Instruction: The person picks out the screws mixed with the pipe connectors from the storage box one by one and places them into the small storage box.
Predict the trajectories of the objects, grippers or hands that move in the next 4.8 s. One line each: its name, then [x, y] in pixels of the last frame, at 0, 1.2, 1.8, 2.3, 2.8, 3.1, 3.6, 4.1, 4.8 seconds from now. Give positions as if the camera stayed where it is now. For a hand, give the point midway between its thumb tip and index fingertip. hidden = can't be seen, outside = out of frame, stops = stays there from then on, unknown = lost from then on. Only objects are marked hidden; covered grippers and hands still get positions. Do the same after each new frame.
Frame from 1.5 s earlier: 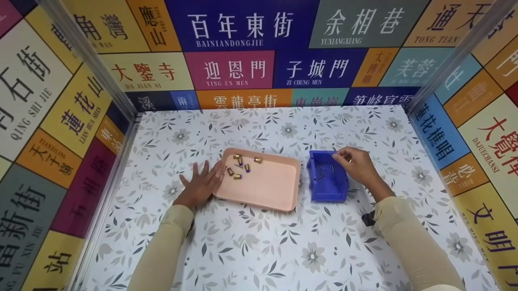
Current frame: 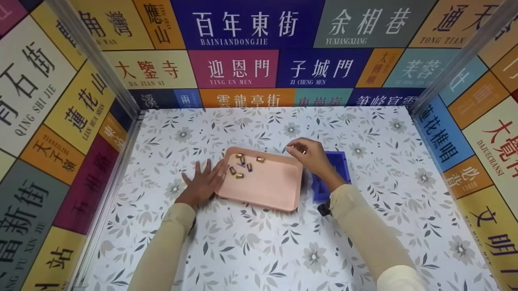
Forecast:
thin silver screw: hidden hidden hidden hidden hidden hidden [239, 167] [247, 155] [307, 151]
right hand: [292, 145] [252, 153] [247, 160] [246, 164] [246, 165] [246, 164] [247, 163] [253, 156] [315, 150]

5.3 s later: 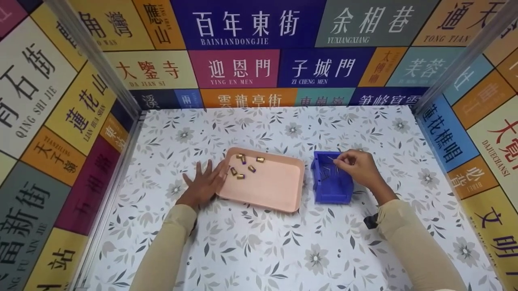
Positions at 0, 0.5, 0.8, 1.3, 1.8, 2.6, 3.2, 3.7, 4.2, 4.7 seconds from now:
thin silver screw: hidden hidden hidden hidden hidden hidden hidden [227, 181] [237, 173] [250, 161]
right hand: [340, 158] [340, 160] [334, 158] [289, 157] [251, 163] [234, 165] [229, 170] [236, 171] [246, 169] [261, 159]

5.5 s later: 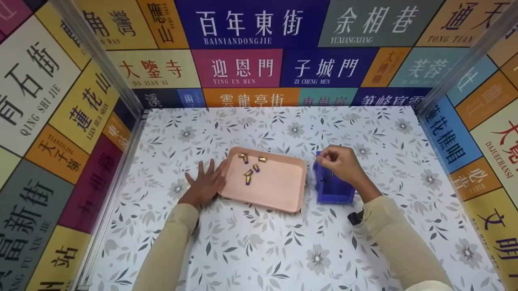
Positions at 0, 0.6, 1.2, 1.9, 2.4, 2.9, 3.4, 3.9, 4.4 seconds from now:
thin silver screw: [315, 156] [336, 161] hidden hidden hidden hidden hidden hidden hidden
right hand: [324, 156] [346, 161] [344, 159] [321, 156] [284, 153] [260, 153] [252, 158] [251, 162] [252, 167]

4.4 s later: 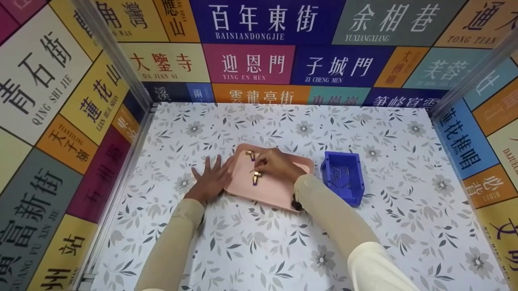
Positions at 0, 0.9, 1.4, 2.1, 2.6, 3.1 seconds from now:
thin silver screw: [253, 171] [257, 165] [269, 155] [309, 147] [333, 152] [344, 159]
right hand: [259, 164] [265, 161] [277, 152] [317, 146] [342, 150] [353, 158]

